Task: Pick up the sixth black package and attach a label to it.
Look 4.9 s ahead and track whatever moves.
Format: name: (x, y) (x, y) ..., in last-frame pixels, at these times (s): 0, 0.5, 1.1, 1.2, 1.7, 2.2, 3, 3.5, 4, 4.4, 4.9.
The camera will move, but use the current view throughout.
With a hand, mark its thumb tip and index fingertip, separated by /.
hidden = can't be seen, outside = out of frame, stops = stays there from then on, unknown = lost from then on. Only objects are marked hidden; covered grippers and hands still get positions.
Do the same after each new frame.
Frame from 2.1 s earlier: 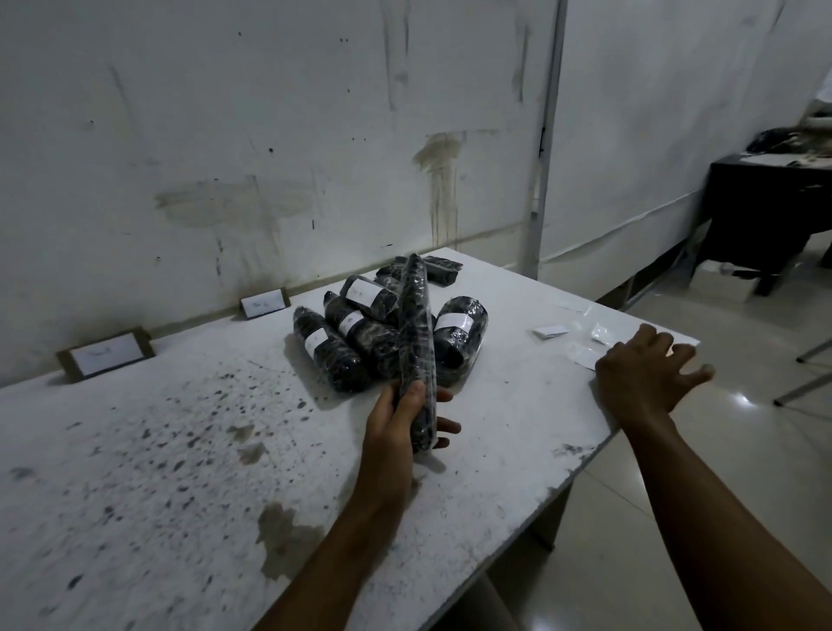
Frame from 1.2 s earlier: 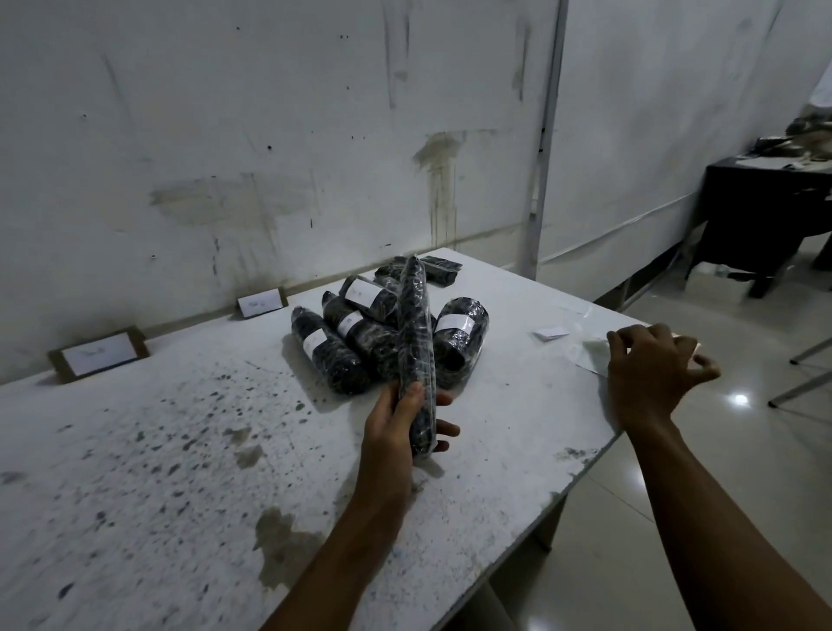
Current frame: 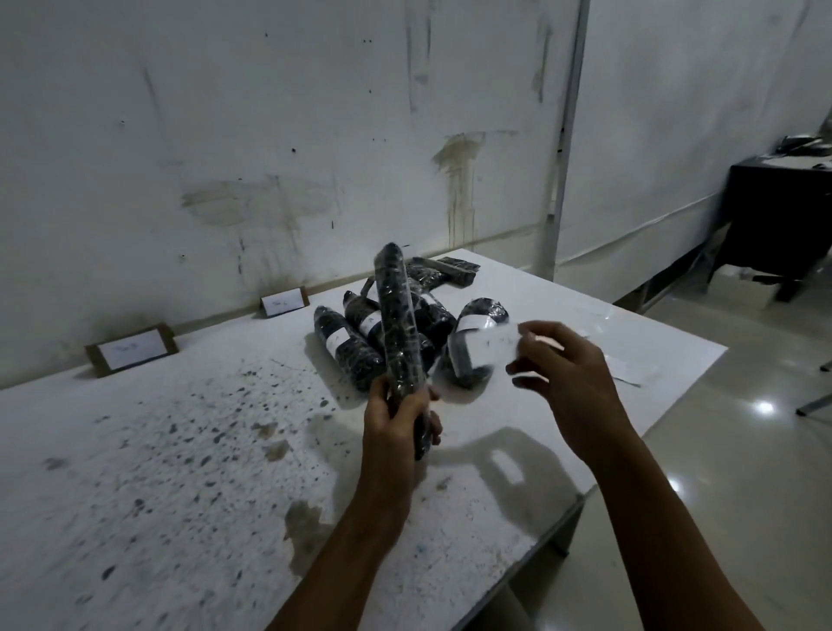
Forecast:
long black wrapped package: (403, 349) (393, 349) (387, 351) (389, 352) (395, 349) (358, 342) (350, 344) (357, 351) (390, 356) (417, 363) (389, 369)
white paper label with clear tape: (491, 346) (464, 394) (469, 392) (470, 392) (470, 395) (430, 397) (423, 401) (451, 414) (464, 436) (446, 446) (430, 437)
left hand: (429, 387)/(423, 374) (436, 397)/(419, 383) (430, 396)/(412, 373) (432, 398)/(416, 375) (436, 400)/(421, 382) (399, 387)/(385, 370) (388, 389)/(385, 368) (378, 372)/(390, 371) (424, 404)/(412, 382) (453, 432)/(434, 404) (436, 435)/(426, 400)
right hand: (524, 338)/(516, 331) (497, 382)/(480, 382) (501, 384)/(494, 371) (501, 385)/(490, 374) (509, 382)/(495, 381) (490, 394)/(493, 383) (466, 408)/(457, 398) (467, 412)/(461, 389) (480, 407)/(476, 379) (465, 411)/(471, 381) (465, 403)/(477, 385)

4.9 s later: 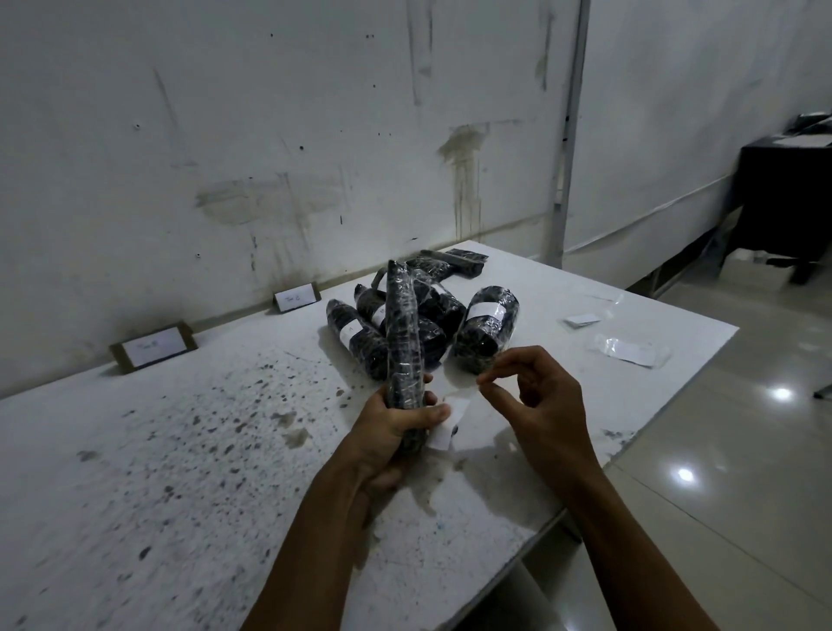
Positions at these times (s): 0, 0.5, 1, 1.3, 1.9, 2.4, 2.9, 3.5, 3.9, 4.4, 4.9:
long black wrapped package: (404, 355) (409, 359) (409, 352) (397, 353) (386, 354) (365, 345) (355, 351) (402, 366) (397, 372) (403, 370) (387, 366)
white paper label with clear tape: (446, 420) (438, 424) (468, 387) (461, 395) (444, 393) (445, 394) (457, 397) (472, 349) (422, 342) (414, 348) (399, 348)
left hand: (452, 417)/(441, 385) (449, 399)/(438, 386) (430, 388)/(428, 383) (425, 391)/(424, 374) (429, 391)/(421, 384) (421, 377)/(413, 374) (406, 365)/(397, 367) (381, 361)/(418, 364) (365, 360)/(425, 370) (400, 355)/(425, 369) (375, 353)/(400, 355)
right hand: (479, 386)/(491, 368) (450, 417)/(449, 407) (482, 380)/(480, 353) (477, 380)/(465, 380) (464, 398)/(458, 399) (465, 395)/(461, 402) (475, 392)/(470, 398) (465, 357)/(458, 355) (417, 355)/(413, 368) (408, 357)/(402, 370) (432, 345)/(439, 340)

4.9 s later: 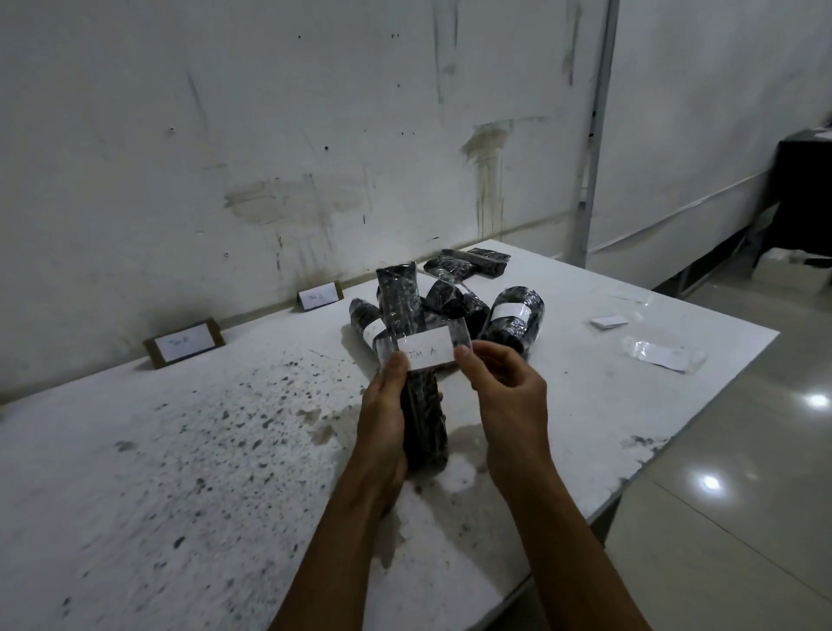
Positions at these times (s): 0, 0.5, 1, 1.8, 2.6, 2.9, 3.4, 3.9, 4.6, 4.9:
long black wrapped package: (412, 367) (400, 360) (407, 366) (420, 376) (419, 374) (412, 376) (422, 382) (405, 382) (422, 386) (425, 375)
white paper label with clear tape: (425, 349) (408, 349) (416, 355) (421, 364) (418, 364) (413, 363) (410, 357) (408, 365) (404, 376) (414, 364)
left hand: (400, 353)/(424, 356) (378, 349)/(426, 365) (379, 355)/(426, 359) (398, 353)/(416, 350) (441, 364)/(433, 361) (421, 362)/(445, 364) (402, 362)/(441, 368) (393, 350)/(436, 354) (443, 387)/(444, 358) (421, 364)/(437, 343)
right hand: (459, 347)/(465, 341) (451, 342)/(447, 347) (459, 354)/(447, 360) (446, 367)/(436, 378) (441, 366)/(436, 380) (429, 365)/(427, 380) (420, 369)/(442, 366) (440, 360)/(435, 347) (443, 366)/(433, 355) (436, 357)/(434, 346)

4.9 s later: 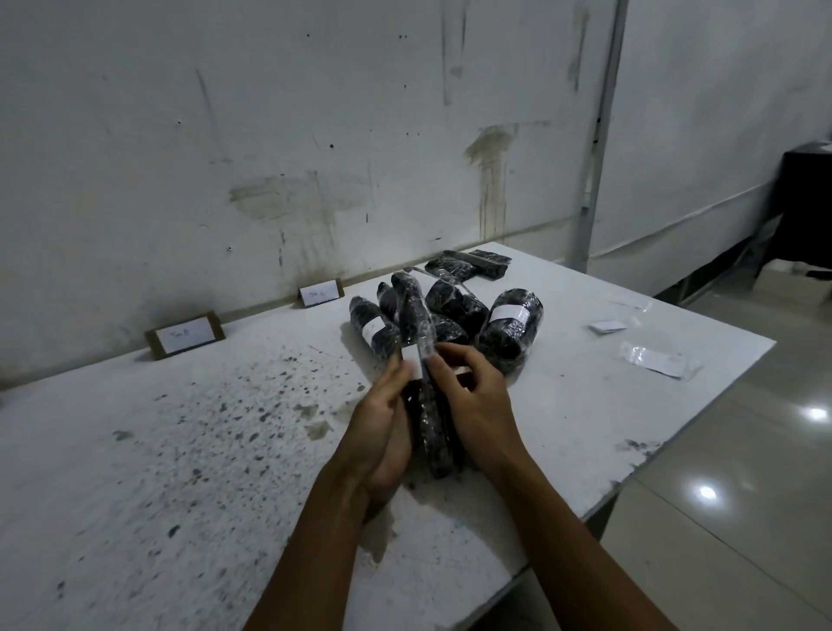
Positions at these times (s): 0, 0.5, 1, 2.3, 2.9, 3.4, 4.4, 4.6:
long black wrapped package: (422, 373) (429, 392) (392, 392) (390, 399) (393, 396) (381, 376) (396, 388) (399, 390)
white paper label with clear tape: (412, 362) (422, 374) (386, 374) (383, 380) (388, 379) (382, 362) (399, 373) (403, 375)
left hand: (418, 362)/(435, 342) (421, 376)/(440, 387) (389, 368)/(425, 393) (383, 375)/(412, 389) (382, 392)/(401, 354) (376, 378)/(388, 355) (380, 375)/(409, 372) (389, 381)/(403, 357)
right hand: (433, 355)/(432, 345) (403, 389)/(471, 299) (391, 339)/(420, 292) (371, 415)/(416, 303) (375, 405)/(420, 305) (402, 361)/(401, 332) (407, 349)/(427, 304) (408, 354)/(427, 312)

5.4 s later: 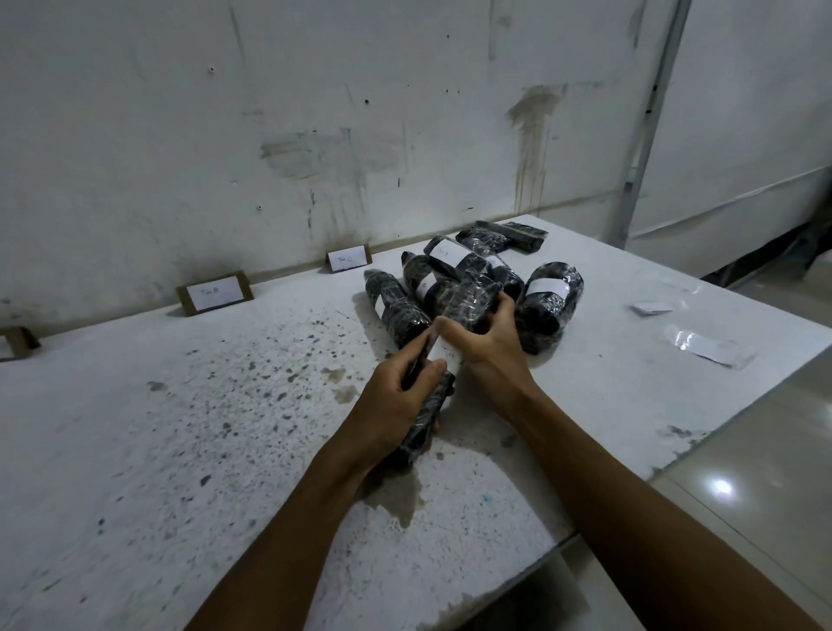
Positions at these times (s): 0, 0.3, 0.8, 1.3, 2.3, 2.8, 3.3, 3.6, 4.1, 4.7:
long black wrapped package: (439, 367) (432, 359) (434, 357) (424, 355) (415, 359) (414, 354) (385, 339) (364, 326) (431, 283) (450, 278)
white paper label with clear tape: (445, 354) (437, 346) (438, 345) (433, 342) (424, 345) (425, 341) (391, 320) (365, 311) (424, 270) (420, 272)
left hand: (445, 359)/(443, 317) (452, 364)/(448, 333) (415, 344)/(443, 333) (421, 333)/(436, 366) (400, 316)/(438, 367) (404, 337)/(430, 371) (352, 314)/(389, 324) (338, 316)/(367, 321) (397, 341)/(401, 315) (401, 346)/(406, 321)
right hand: (434, 318)/(470, 290) (437, 304)/(466, 272) (441, 304)/(468, 271) (436, 323)/(435, 293) (423, 322)/(421, 293) (425, 328)/(430, 291) (400, 368)/(412, 308) (386, 404)/(392, 330) (439, 318)/(454, 290) (471, 299)/(481, 295)

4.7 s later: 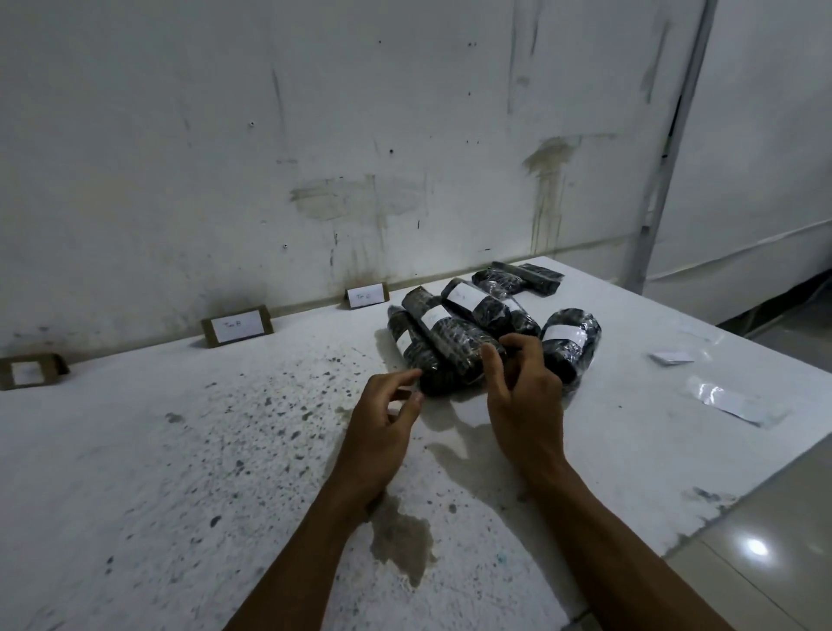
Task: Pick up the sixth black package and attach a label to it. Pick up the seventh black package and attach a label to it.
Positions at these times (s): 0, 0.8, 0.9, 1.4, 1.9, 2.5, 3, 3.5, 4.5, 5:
slim black wrapped package: (524, 276) (524, 276) (524, 276) (520, 268) (547, 271) (556, 266) (544, 360) (512, 403) (504, 406) (482, 403)
white paper label with clear tape: (732, 403) (732, 403) (732, 403) (732, 403) (732, 403) (732, 403) (732, 403) (732, 403) (630, 376) (546, 367)
left hand: (415, 389)/(421, 364) (488, 283)/(492, 282) (491, 270)/(492, 273) (478, 275)/(481, 276) (491, 273)/(496, 274) (600, 295)/(573, 223) (565, 383)/(571, 344) (535, 413)/(529, 375) (518, 415)/(518, 372) (478, 416)/(487, 369)
right hand: (486, 346)/(496, 342) (584, 252)/(582, 262) (585, 248)/(581, 260) (539, 285)/(537, 278) (570, 284)/(572, 282) (594, 299)/(612, 301) (648, 397)/(647, 374) (684, 416)/(681, 370) (646, 378)/(694, 326) (562, 383)/(546, 382)

